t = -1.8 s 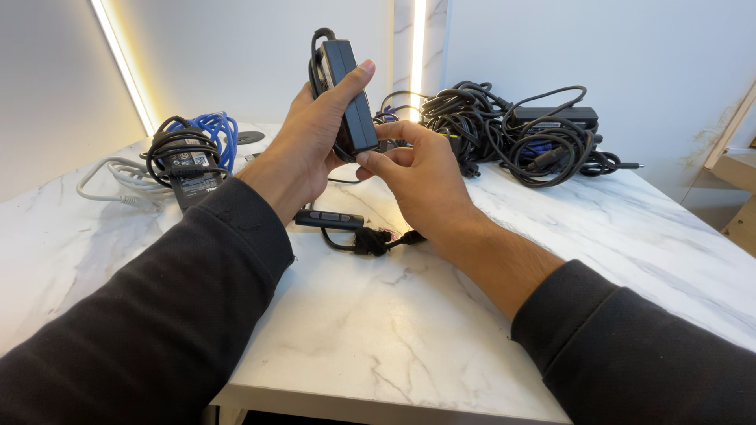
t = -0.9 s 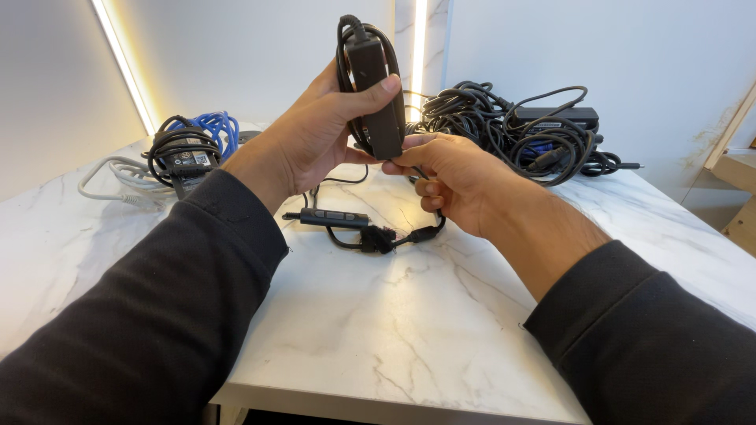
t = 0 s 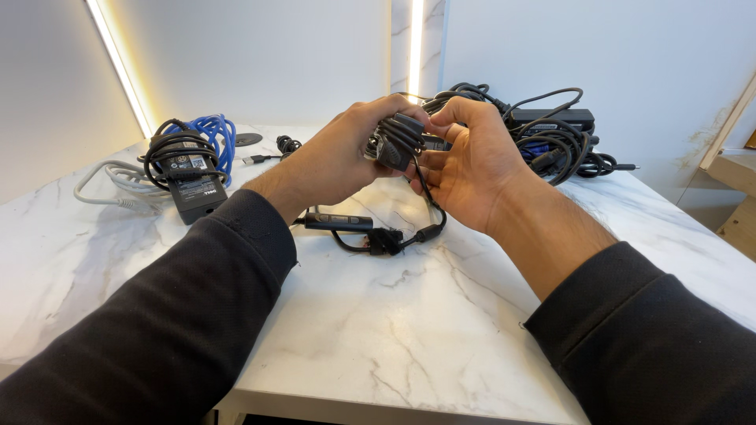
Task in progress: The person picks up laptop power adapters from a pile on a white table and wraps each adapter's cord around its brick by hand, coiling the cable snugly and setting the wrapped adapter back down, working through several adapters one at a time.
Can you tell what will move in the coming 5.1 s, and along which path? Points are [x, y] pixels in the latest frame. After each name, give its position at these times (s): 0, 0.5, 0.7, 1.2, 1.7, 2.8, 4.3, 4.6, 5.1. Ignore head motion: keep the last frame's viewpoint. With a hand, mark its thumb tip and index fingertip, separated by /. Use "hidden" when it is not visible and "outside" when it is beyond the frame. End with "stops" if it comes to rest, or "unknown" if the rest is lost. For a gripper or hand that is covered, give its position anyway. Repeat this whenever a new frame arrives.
black laptop power adapter with cord: [397, 139] [397, 132] [404, 134] [411, 137] [379, 132] [317, 130] [327, 121] [346, 117] [350, 108]
left hand: [407, 173]/[426, 129] [374, 161]/[420, 102] [395, 164]/[420, 88] [381, 109]/[386, 98] [367, 77]/[394, 103] [291, 55]/[310, 92] [276, 39]/[319, 78] [333, 49]/[341, 86] [384, 85]/[337, 108]
right hand: [433, 114]/[416, 127] [404, 111]/[426, 89] [408, 110]/[440, 94] [402, 119]/[449, 71] [360, 149]/[380, 76] [351, 144]/[341, 139] [357, 132]/[368, 160] [363, 137]/[360, 148] [357, 150]/[383, 123]

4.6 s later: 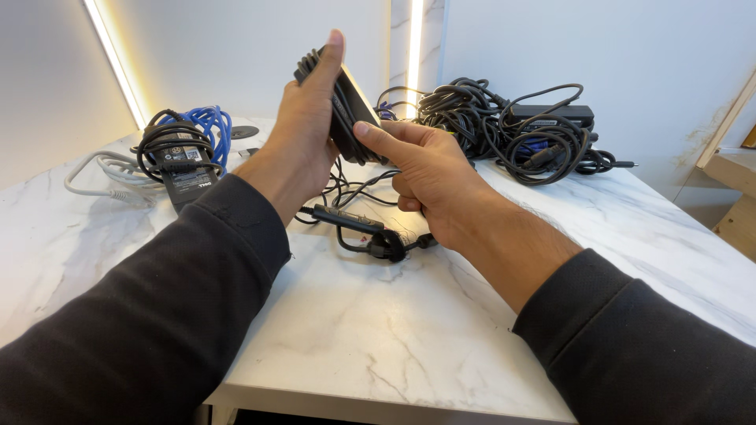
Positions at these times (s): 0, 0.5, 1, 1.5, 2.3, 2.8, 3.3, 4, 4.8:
black laptop power adapter with cord: [346, 109] [351, 99] [349, 99] [323, 99] [322, 92] [339, 73] [391, 83] [402, 103] [435, 104]
left hand: [334, 38]/[341, 78] [385, 75]/[337, 100] [379, 87]/[350, 105] [350, 73]/[335, 93] [354, 72]/[336, 80] [378, 75]/[358, 55] [414, 116]/[397, 69] [432, 144]/[411, 80] [395, 100]/[363, 61]
right hand: [363, 128]/[360, 140] [357, 141]/[383, 115] [361, 144]/[383, 111] [351, 162]/[359, 116] [367, 173]/[355, 119] [382, 149]/[390, 127] [416, 120]/[401, 129] [433, 71]/[412, 124] [430, 95]/[438, 105]

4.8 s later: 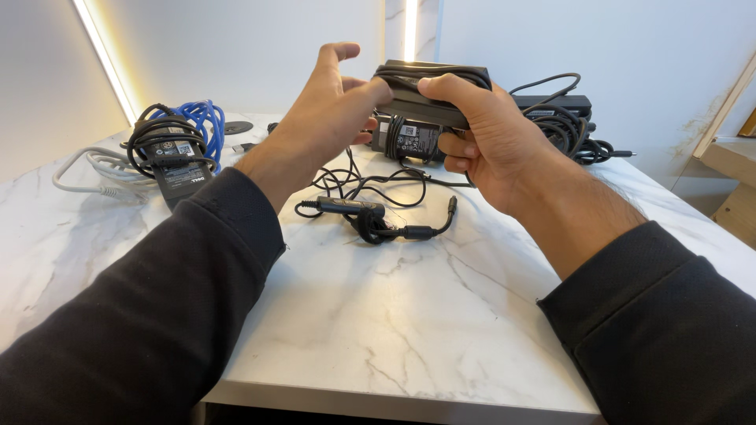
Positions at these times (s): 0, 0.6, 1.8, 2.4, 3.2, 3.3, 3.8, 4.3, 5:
black laptop power adapter with cord: [432, 94] [384, 117] [377, 98] [363, 103] [313, 81] [314, 80] [322, 84] [338, 93] [336, 94]
left hand: [391, 90]/[358, 51] [371, 72]/[361, 84] [347, 43]/[320, 47] [354, 59]/[361, 82] [279, 6]/[311, 40] outside/[316, 37] [285, 13]/[329, 52] [318, 34]/[345, 74] [328, 46]/[346, 77]
right hand: [427, 85]/[435, 95] [356, 159]/[386, 91] [365, 144]/[394, 102] [359, 142]/[390, 87] [365, 103]/[367, 128] [362, 106]/[367, 131] [361, 132]/[356, 117] [353, 140]/[360, 106] [348, 139]/[363, 104]

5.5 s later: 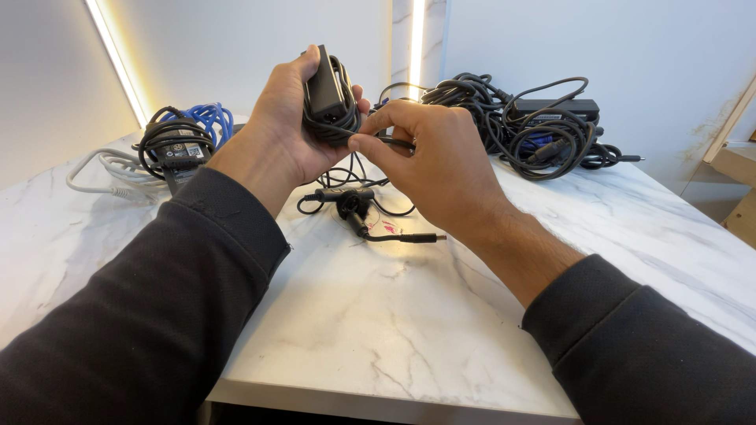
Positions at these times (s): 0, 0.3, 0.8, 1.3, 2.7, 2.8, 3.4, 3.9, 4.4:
black laptop power adapter with cord: [330, 94] [338, 101] [354, 96] [373, 118] [420, 125] [419, 124] [420, 133] [411, 131] [401, 141]
left hand: [308, 51]/[346, 78] [314, 45]/[349, 85] [359, 38]/[375, 85] [389, 68]/[398, 126] [398, 182]/[421, 104] [395, 181]/[420, 101] [385, 180]/[423, 109] [371, 171]/[406, 105] [408, 189]/[390, 134]
right hand: [355, 142]/[367, 135] [357, 134]/[369, 124] [358, 124]/[382, 117] [372, 166]/[391, 153] [415, 159]/[415, 151] [418, 155]/[417, 145] [428, 130]/[429, 144] [428, 97]/[422, 123] [404, 161]/[399, 117]

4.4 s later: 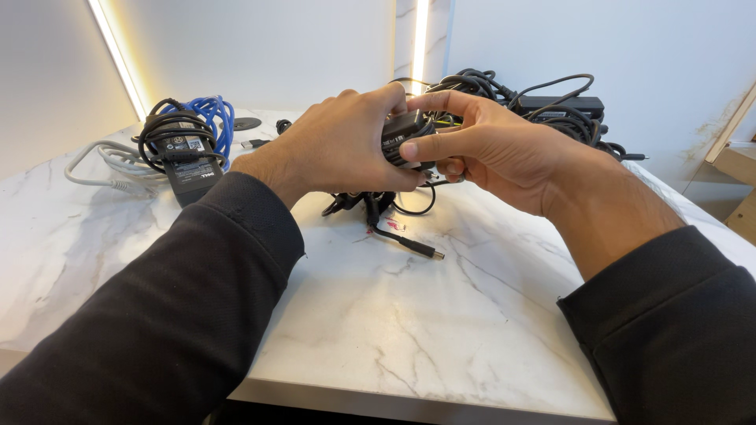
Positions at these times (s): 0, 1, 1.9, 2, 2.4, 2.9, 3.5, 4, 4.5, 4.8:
black laptop power adapter with cord: [404, 137] [395, 115] [347, 57] [339, 54] [339, 71] [346, 78] [354, 58] [370, 72] [377, 88] [366, 67]
left hand: [410, 185]/[393, 130] [385, 149]/[381, 107] [408, 68]/[351, 64] [395, 52]/[345, 66] [374, 24]/[351, 63] outside/[361, 50] [403, 55]/[357, 60] [408, 85]/[360, 57] [412, 110]/[371, 72] [404, 76]/[358, 60]
right hand: [408, 157]/[402, 113] [396, 142]/[414, 86] [444, 60]/[411, 47] [430, 66]/[397, 45] [407, 76]/[379, 42] [402, 79]/[378, 32] [480, 25]/[432, 20] [479, 25]/[438, 27] [482, 23]/outside [460, 42]/[419, 7]

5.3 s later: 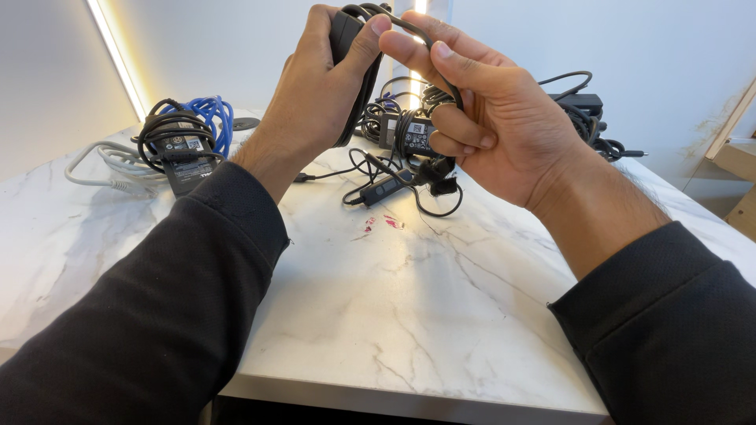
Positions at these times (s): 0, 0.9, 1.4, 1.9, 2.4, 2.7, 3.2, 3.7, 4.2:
black laptop power adapter with cord: [356, 71] [357, 75] [327, 69] [313, 71] [323, 69] [328, 69] [358, 77] [360, 93] [353, 102]
left hand: [379, 28]/[356, 52] outside/[373, 54] [258, 2]/[337, 37] [231, 12]/[320, 38] [307, 8]/[319, 26] [296, 9]/[332, 25] [347, 21]/[352, 65] [380, 54]/[375, 93] [369, 60]/[366, 95]
right hand: [442, 48]/[401, 20] [398, 73]/[382, 89] [376, 89]/[372, 106] [371, 101]/[365, 87] [372, 98]/[363, 98] [365, 94]/[360, 92] [361, 130]/[384, 81] [345, 145]/[370, 87] [365, 123]/[399, 119]

